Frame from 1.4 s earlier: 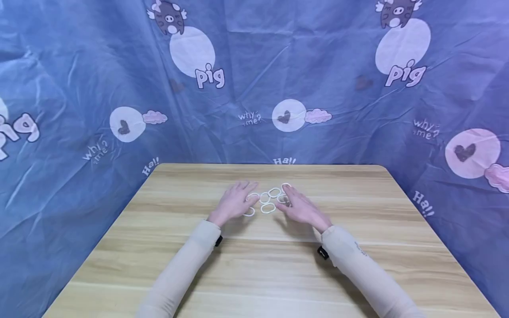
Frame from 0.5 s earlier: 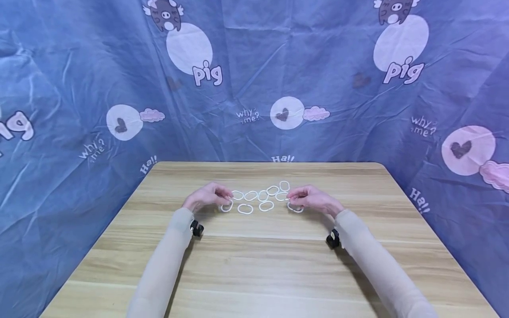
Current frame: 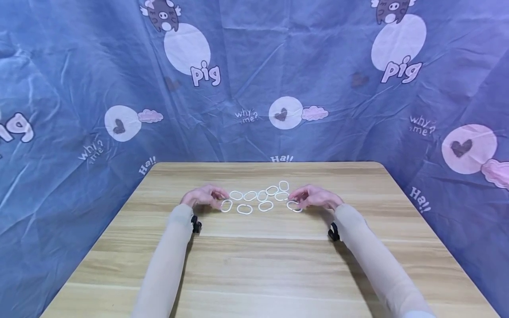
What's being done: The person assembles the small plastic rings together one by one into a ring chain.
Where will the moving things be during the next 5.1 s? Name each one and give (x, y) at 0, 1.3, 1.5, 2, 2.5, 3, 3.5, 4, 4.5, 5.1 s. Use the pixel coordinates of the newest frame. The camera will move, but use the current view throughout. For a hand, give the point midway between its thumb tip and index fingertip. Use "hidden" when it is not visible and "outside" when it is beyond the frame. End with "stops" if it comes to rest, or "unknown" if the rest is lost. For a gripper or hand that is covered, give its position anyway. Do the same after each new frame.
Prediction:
white plastic ring: (226, 206) (225, 205) (224, 204) (225, 205) (228, 204) (232, 200) (235, 199) (244, 200) (250, 197) (259, 196)
white plastic ring: (294, 207) (294, 207) (293, 207) (292, 207) (291, 207) (291, 206) (290, 206) (286, 205) (281, 204) (280, 203)
left hand: (228, 206) (229, 208) (230, 207) (229, 203) (231, 202) (235, 198) (240, 196) (248, 197) (256, 195) (263, 196)
right hand: (299, 206) (298, 211) (298, 210) (298, 208) (300, 208) (299, 208) (295, 203) (293, 206) (286, 205) (285, 204)

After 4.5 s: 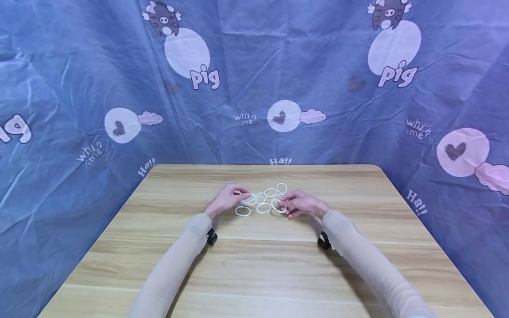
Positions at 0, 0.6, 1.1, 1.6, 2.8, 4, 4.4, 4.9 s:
white plastic ring: (248, 199) (257, 198) (260, 198) (264, 201) (266, 204) (268, 207) (268, 208) (268, 215)
left hand: (255, 197) (261, 198) (264, 198) (266, 203) (267, 208) (269, 213) (268, 213) (272, 217)
right hand: (284, 206) (283, 206) (280, 206) (281, 207) (281, 209) (281, 212) (281, 209) (282, 216)

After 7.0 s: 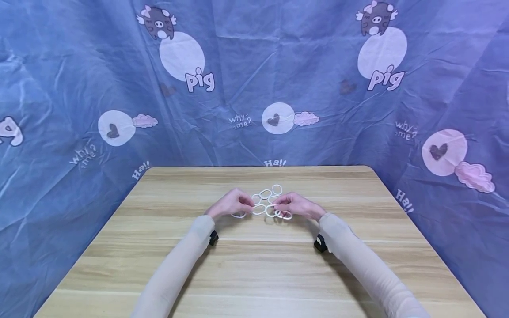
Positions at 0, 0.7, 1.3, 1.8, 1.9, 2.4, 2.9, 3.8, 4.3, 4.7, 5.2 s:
white plastic ring: (238, 213) (238, 213) (239, 211) (239, 213) (239, 213) (239, 214) (238, 214) (244, 214) (252, 213) (257, 216) (262, 215)
left hand: (258, 211) (242, 217) (239, 219) (238, 219) (238, 220) (240, 217) (239, 217) (245, 214) (254, 212) (260, 213) (265, 213)

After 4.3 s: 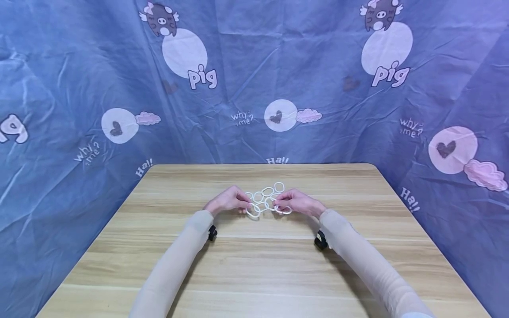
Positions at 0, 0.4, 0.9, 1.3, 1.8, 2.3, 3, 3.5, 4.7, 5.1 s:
white plastic ring: (271, 204) (270, 203) (269, 202) (269, 204) (270, 206) (271, 208) (273, 211) (280, 213) (276, 211) (272, 211)
white plastic ring: (253, 210) (258, 213) (263, 212) (264, 213) (262, 211) (262, 208) (265, 206) (267, 208) (272, 202) (274, 201)
left hand: (255, 209) (261, 210) (266, 210) (267, 211) (266, 211) (265, 207) (268, 205) (271, 207) (267, 207) (265, 203)

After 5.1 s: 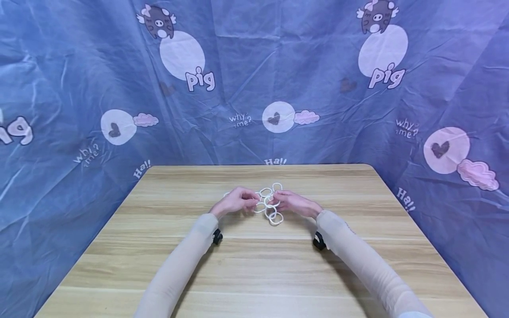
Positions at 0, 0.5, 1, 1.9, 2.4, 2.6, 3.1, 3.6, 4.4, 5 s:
white plastic ring: (270, 212) (267, 215) (281, 217) (294, 216) (291, 216) (291, 216) (290, 216) (289, 216) stops
white plastic ring: (276, 218) (275, 221) (285, 224) (307, 219) (305, 219) (304, 219) (304, 219) (303, 219) (300, 219) (298, 220)
white plastic ring: (272, 201) (268, 204) (270, 207) (280, 212) (278, 212) (278, 212) (277, 213) stops
left hand: (263, 204) (268, 209) (269, 211) (261, 214) (261, 213) (261, 213) (261, 216) (259, 216) (261, 210) (268, 208)
right hand: (276, 201) (269, 208) (272, 214) (284, 217) stops

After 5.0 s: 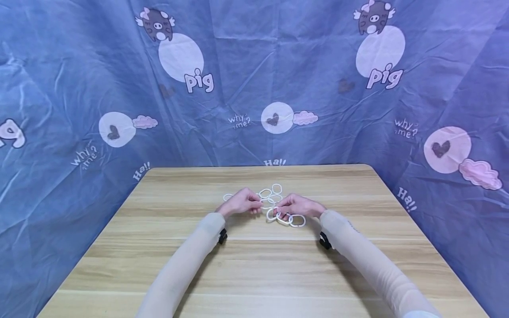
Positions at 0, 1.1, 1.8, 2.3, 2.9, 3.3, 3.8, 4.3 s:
white plastic ring: (266, 203) (270, 206) (269, 211) (266, 217) (265, 214) (263, 214) stops
left hand: (267, 209) (272, 209) (268, 218) (266, 221) (266, 218) (264, 216) (260, 209) (246, 206)
right hand: (281, 215) (281, 216) (282, 216) (282, 215) (269, 216) (267, 214) stops

